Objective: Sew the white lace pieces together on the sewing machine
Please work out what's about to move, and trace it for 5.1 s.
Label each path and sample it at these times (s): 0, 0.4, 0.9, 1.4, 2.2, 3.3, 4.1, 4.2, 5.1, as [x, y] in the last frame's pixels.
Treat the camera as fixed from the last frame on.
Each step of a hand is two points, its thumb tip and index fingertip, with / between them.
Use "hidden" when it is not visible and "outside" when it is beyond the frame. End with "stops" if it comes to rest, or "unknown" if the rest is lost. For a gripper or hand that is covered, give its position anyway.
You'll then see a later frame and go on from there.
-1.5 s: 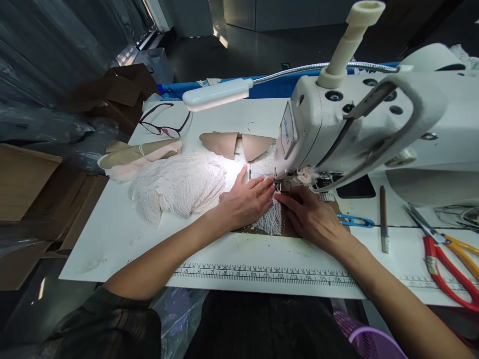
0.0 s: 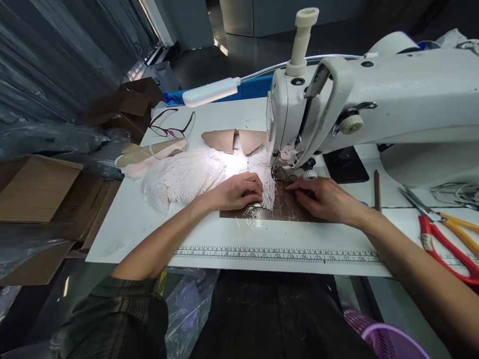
white lace piece: [263, 183] [264, 185] [263, 179] [263, 178] [264, 180] [265, 179] [263, 174] [264, 173] [263, 167]
left hand: [262, 199]/[261, 202] [262, 185]/[261, 187] [266, 197]/[268, 197] [265, 188]/[270, 187] [269, 200]/[269, 200] [271, 201]/[270, 199] [270, 195]/[270, 195] [270, 193]/[269, 193] [268, 182]/[268, 183]
right hand: [297, 194]/[284, 192] [279, 296]/[279, 287] [287, 198]/[280, 199] [285, 210]/[268, 207] [293, 185]/[282, 183] [289, 195]/[275, 189] [286, 193]/[274, 182] [286, 192]/[274, 182] [286, 195]/[272, 189]

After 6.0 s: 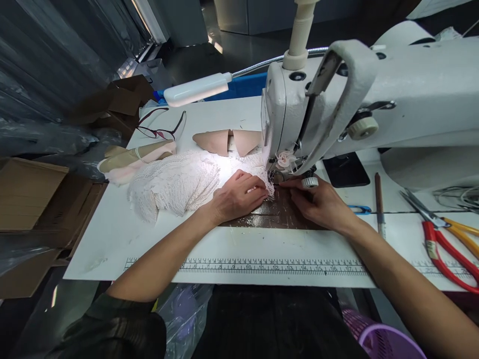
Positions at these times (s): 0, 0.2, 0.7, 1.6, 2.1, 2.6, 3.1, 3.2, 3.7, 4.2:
white lace piece: [261, 174] [262, 174] [262, 173] [258, 169] [258, 165] [257, 164] [256, 162] [256, 161] [255, 171] [249, 175]
left hand: [267, 194]/[265, 197] [267, 195]/[266, 199] [266, 196]/[265, 199] [263, 203]/[265, 200] [262, 203]/[266, 195] [262, 202]/[266, 186] [264, 202]/[267, 184] [264, 201]/[265, 183] [262, 195]/[251, 182] [240, 178]/[240, 174]
right hand: [291, 194]/[276, 187] [289, 195]/[274, 187] [288, 199]/[271, 190] [282, 204]/[268, 196] [283, 200]/[270, 191] [284, 196]/[276, 188] unknown

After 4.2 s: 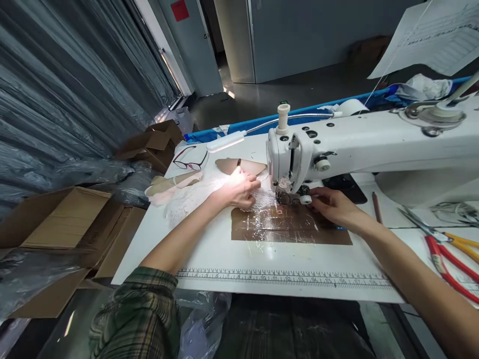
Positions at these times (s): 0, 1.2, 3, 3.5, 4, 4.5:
white lace piece: [261, 194] [255, 194] [256, 205] stops
scissors with red and yellow handles: [439, 245] hidden [375, 242] [295, 217] stops
left hand: [253, 198]/[254, 194] [251, 200]/[255, 183] [260, 204]/[261, 186] [263, 205]/[262, 183] [263, 204]/[259, 179] [263, 202]/[257, 182]

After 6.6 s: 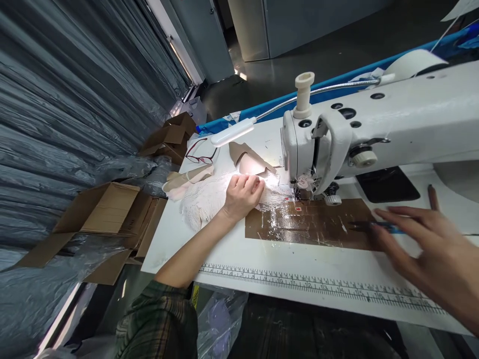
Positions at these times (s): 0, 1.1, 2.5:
white lace piece: [272, 189] [276, 182] [279, 182]
left hand: [263, 182]/[265, 190] [266, 177]/[264, 176] [266, 188]/[263, 174]
right hand: [369, 231]/[365, 214] [337, 218]/[328, 210] [337, 220]/[330, 213]

